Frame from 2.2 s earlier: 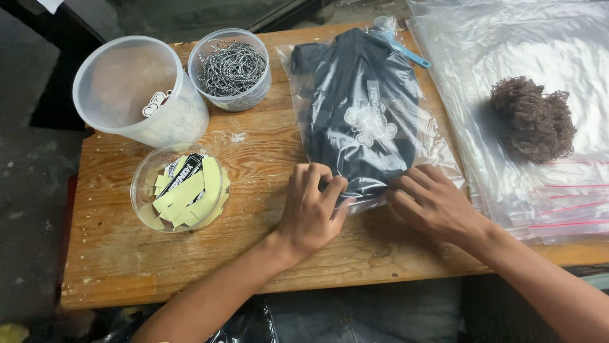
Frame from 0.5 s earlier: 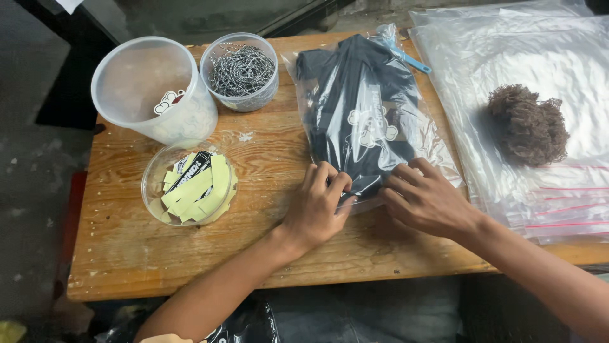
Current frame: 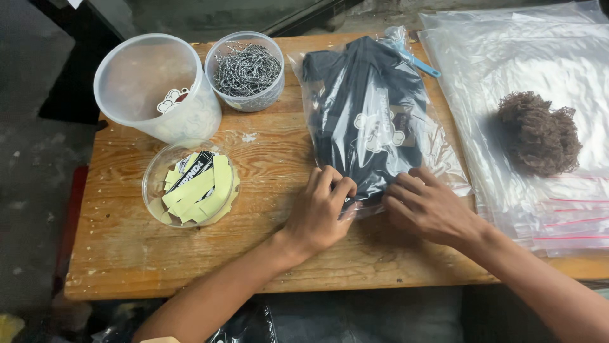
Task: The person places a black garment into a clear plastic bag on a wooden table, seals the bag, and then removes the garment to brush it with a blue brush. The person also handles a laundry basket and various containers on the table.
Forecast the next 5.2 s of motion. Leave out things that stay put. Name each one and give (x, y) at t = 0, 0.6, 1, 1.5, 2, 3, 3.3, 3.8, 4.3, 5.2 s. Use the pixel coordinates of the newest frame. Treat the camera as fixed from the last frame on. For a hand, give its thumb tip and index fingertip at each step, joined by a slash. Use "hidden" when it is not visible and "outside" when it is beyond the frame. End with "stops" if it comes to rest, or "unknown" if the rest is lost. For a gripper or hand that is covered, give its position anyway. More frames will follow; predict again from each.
left hand: (355, 210)/(350, 201) (353, 210)/(351, 201) (353, 210)/(352, 200) (352, 213)/(352, 200) (356, 222)/(368, 213) (349, 220)/(354, 182) (337, 223)/(350, 181) (346, 203)/(352, 191) (341, 212)/(344, 189) (346, 206)/(337, 207)

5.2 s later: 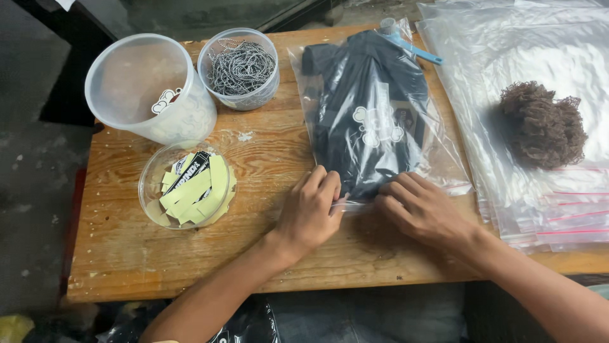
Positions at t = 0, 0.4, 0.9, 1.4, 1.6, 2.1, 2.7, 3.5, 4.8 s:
right hand: (381, 207)/(385, 209) (381, 207)/(389, 207) (383, 206)/(393, 205) (391, 203)/(397, 204) (384, 210)/(391, 211) (383, 204)/(390, 204) (379, 202)/(384, 206) (373, 206)/(375, 205) (364, 209)/(371, 207)

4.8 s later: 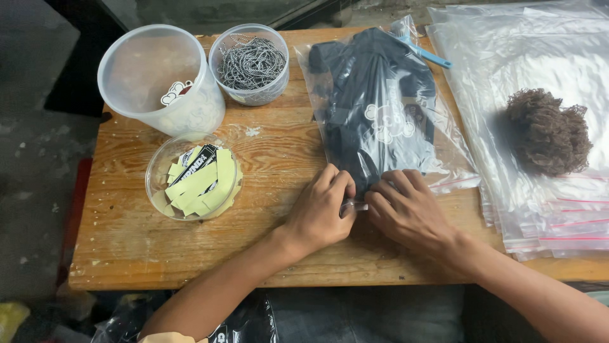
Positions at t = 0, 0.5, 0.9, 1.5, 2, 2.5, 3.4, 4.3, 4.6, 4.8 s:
left hand: (347, 211)/(349, 201) (347, 213)/(350, 203) (347, 214)/(350, 203) (349, 216)/(350, 203) (347, 219)/(349, 204) (347, 222)/(349, 204) (346, 223)/(349, 202) (343, 224)/(348, 204) (333, 218)/(348, 196) (314, 221)/(324, 203)
right hand: (369, 208)/(376, 206) (367, 210)/(372, 209) (364, 211)/(367, 213) (360, 210)/(367, 210) (365, 211)/(371, 211) (366, 210)/(371, 209) (357, 211)/(363, 210) (354, 210)/(364, 212) (367, 221)/(362, 201) (404, 172)/(415, 148)

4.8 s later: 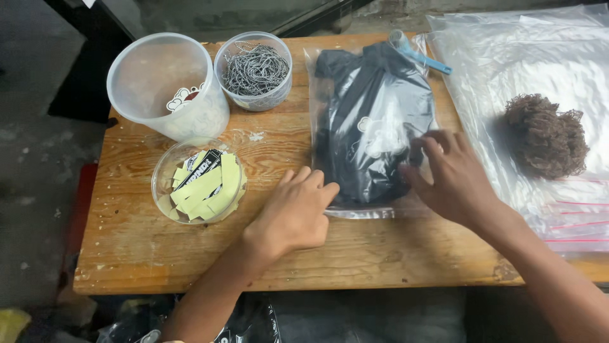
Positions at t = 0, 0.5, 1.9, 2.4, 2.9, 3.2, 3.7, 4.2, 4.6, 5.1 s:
clear zip bag containing a black waist pouch: (374, 127) (359, 152) (395, 200) (379, 201) (375, 200) stops
left hand: (318, 224)/(328, 207) (359, 229)/(359, 189) (395, 244)/(382, 221) (376, 233)/(374, 173) (375, 230)/(366, 168) (373, 228)/(367, 168) (376, 229)/(367, 167) (377, 234)/(368, 166) (379, 244)/(367, 158) (382, 222)/(367, 157)
right hand: (406, 175)/(416, 152) (393, 113)/(416, 79) (411, 213)/(410, 150) (368, 239)/(379, 150) (361, 218)/(371, 153) (362, 215)/(369, 153) (361, 214)/(368, 155) (361, 215)/(367, 156) (364, 244)/(382, 157) (358, 265)/(372, 157)

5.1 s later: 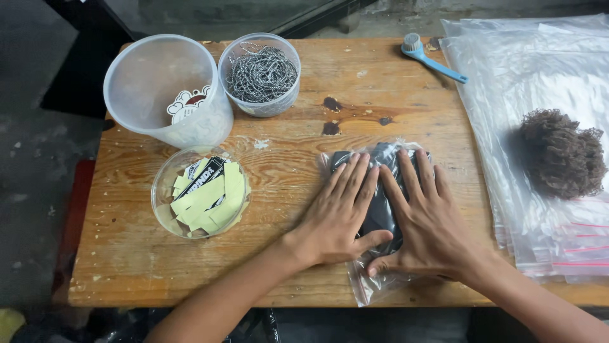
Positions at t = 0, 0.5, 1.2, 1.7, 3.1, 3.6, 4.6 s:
clear zip bag containing a black waist pouch: (388, 213) (389, 215) (392, 222) (392, 223) (411, 229) (409, 218) outside
left hand: (393, 242)/(379, 172) (389, 241)/(378, 175) (386, 249)/(372, 195) (387, 246)/(371, 199) (333, 203)/(339, 186) (335, 197)/(325, 169) outside
right hand: (365, 282)/(383, 172) (367, 276)/(383, 176) (319, 158)/(323, 156) (320, 159)/(330, 159) (338, 151)/(341, 155) (444, 179)/(487, 109) (194, 325)/(196, 322)

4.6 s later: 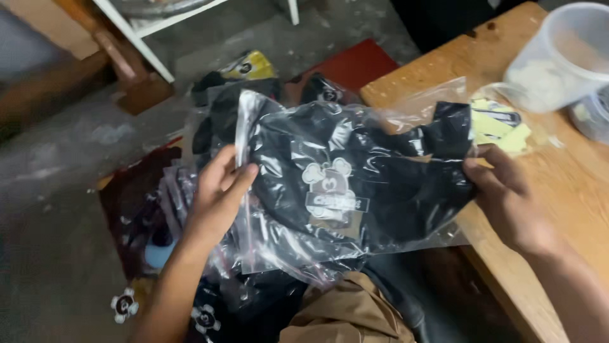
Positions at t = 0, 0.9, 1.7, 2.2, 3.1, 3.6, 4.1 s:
left hand: (255, 172)/(254, 166) (520, 336)/(525, 332) outside outside outside outside outside
right hand: (472, 166)/(464, 168) outside outside outside outside outside outside

